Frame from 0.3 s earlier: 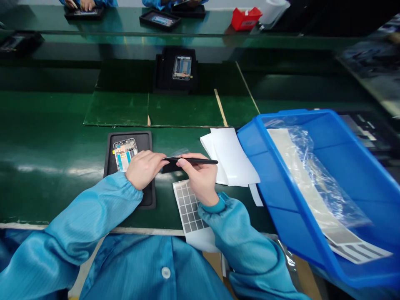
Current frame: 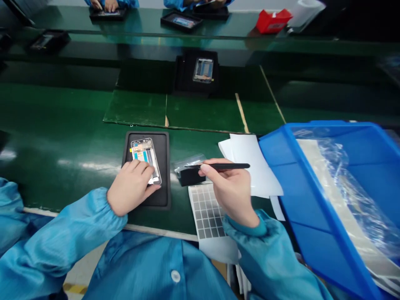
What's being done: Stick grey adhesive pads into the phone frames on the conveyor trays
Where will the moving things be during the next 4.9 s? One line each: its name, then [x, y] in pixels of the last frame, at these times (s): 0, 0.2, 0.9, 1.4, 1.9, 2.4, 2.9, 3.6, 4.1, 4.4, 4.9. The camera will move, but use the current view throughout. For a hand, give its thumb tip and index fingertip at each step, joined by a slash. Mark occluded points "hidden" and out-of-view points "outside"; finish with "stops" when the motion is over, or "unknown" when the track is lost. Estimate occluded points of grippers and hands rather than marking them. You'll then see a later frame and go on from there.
black tweezers: [217, 167] [190, 165] [160, 152] [160, 152] [160, 153] [171, 149] [242, 198] [242, 194] [244, 194] [243, 194] [251, 196]
left hand: [158, 182]/[155, 171] [146, 189]/[147, 184] [137, 170]/[139, 163] [138, 171]/[140, 163] [138, 171]/[140, 163] [137, 173]/[143, 161] [180, 191]/[183, 183] [206, 199]/[210, 184] stops
right hand: [200, 165]/[203, 162] [174, 166]/[178, 164] [147, 154]/[150, 155] [147, 155]/[150, 156] [147, 156]/[150, 156] [155, 150]/[159, 148] [222, 193]/[227, 189] [226, 191]/[227, 188] [227, 191]/[228, 188] [226, 191]/[227, 188] [233, 193]/[236, 190]

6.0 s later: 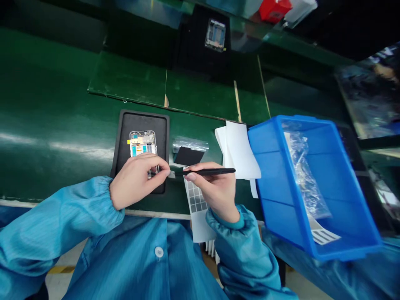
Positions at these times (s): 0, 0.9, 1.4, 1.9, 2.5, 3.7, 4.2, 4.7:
black tweezers: [205, 172] [164, 143] [164, 144] [164, 144] [164, 145] [167, 140] [251, 142] [241, 150]
black tray with phone frame: [142, 152] [142, 152] [142, 152] [142, 152] [142, 152] [142, 152] [97, 150] [77, 141]
small grey adhesive pad: [172, 174] [140, 146] [141, 146] [141, 146] [141, 147] hidden hidden hidden
left hand: [167, 169]/[167, 172] [130, 152]/[133, 148] [131, 152]/[133, 148] [130, 152]/[133, 148] [131, 154]/[135, 148] [128, 153]/[131, 144] [73, 135]/[67, 118] [172, 156]/[168, 149]
right hand: [186, 173]/[191, 169] [147, 144]/[152, 144] [147, 144]/[151, 145] [148, 145]/[151, 145] [148, 145]/[151, 146] [151, 141]/[154, 141] [228, 139]/[228, 135] [228, 146]/[226, 143]

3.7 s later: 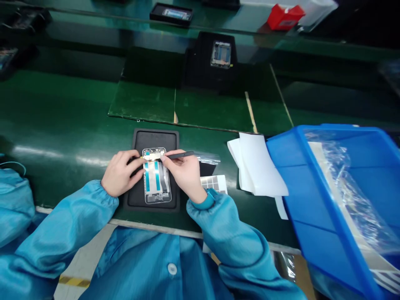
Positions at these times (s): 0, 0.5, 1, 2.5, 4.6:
black tweezers: [176, 156] [258, 159] [254, 165] [259, 166] hidden
black tray with phone frame: [155, 170] [114, 165] [99, 160] hidden hidden
black tray with phone frame: [217, 55] [217, 55] [217, 55] [194, 76] [130, 175]
stack of black trays with phone frames: hidden hidden hidden [175, 96] [123, 185]
left hand: [140, 168]/[143, 160] [95, 153]/[91, 138] [181, 171]/[178, 164] [161, 110]/[159, 104] [125, 128]/[125, 126]
right hand: [161, 156]/[163, 156] [233, 157]/[234, 152] [238, 161]/[238, 157] [247, 160]/[247, 156] unknown

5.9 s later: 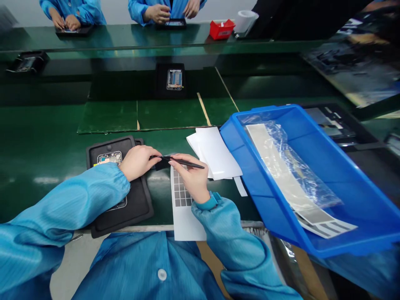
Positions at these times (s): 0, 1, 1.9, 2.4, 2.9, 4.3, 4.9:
black tweezers: [181, 162] [186, 157] [122, 155] [123, 155] [124, 156] [227, 191] [218, 182]
left hand: [160, 158]/[161, 158] [161, 159]/[161, 156] [120, 206]/[117, 200] [102, 177]/[105, 170] [101, 177]/[105, 170] [189, 182]/[192, 177] [188, 185]/[193, 175]
right hand: [171, 162]/[173, 157] [175, 155]/[178, 153] [108, 158]/[116, 159] [109, 159]/[117, 161] [112, 160]/[117, 161] [211, 187]/[214, 186] [207, 179]/[207, 178]

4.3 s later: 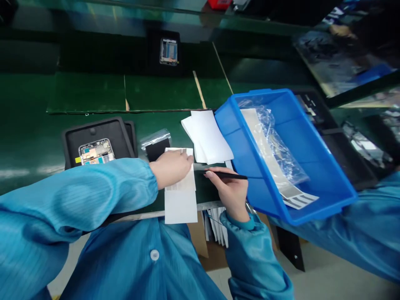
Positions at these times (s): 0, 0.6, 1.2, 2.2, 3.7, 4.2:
black tweezers: [222, 174] [214, 165] [215, 166] [164, 163] [115, 151] [116, 150]
small grey adhesive pad: hidden hidden hidden [129, 171] [92, 161] [94, 160]
left hand: [185, 167]/[187, 162] [182, 170]/[187, 160] [182, 171]/[187, 160] [126, 169]/[127, 173] [85, 173]/[90, 167] [88, 174]/[92, 163]
right hand: [207, 171]/[209, 169] [202, 163]/[202, 162] [203, 163]/[204, 162] [147, 166]/[150, 160] [97, 154]/[105, 154] [98, 155]/[106, 155]

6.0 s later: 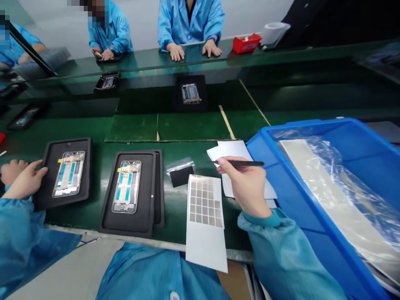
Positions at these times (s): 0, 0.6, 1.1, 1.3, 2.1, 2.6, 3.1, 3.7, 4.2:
black tweezers: [238, 163] [231, 167] [223, 170] [224, 169] [229, 167] [228, 167] [230, 171] [220, 177] [218, 177]
black tray with phone frame: [65, 172] [102, 157] [102, 157] [102, 157] hidden hidden hidden hidden hidden
black tray with phone frame: [190, 92] [190, 92] [194, 91] [198, 88] [132, 138] [134, 189] [137, 192] stops
small clear bag with black pads: [181, 172] [181, 172] [181, 172] [181, 172] [181, 172] [181, 172] [181, 172] [192, 172] [193, 173]
left hand: [52, 163]/[46, 166] [162, 117]/[159, 114] [181, 98]/[176, 101] [183, 92]/[180, 97] [119, 114]/[118, 119] [141, 151]/[151, 151] [175, 171]/[174, 165] [188, 167]/[185, 167] [189, 168]/[187, 168]
right hand: [219, 159]/[222, 160] [220, 162]/[219, 162] [215, 165]/[215, 163] [216, 164]/[216, 164] [217, 162]/[217, 161] [215, 162]/[216, 161] [216, 166]/[215, 165] [205, 174]/[206, 169] [203, 173]/[206, 169]

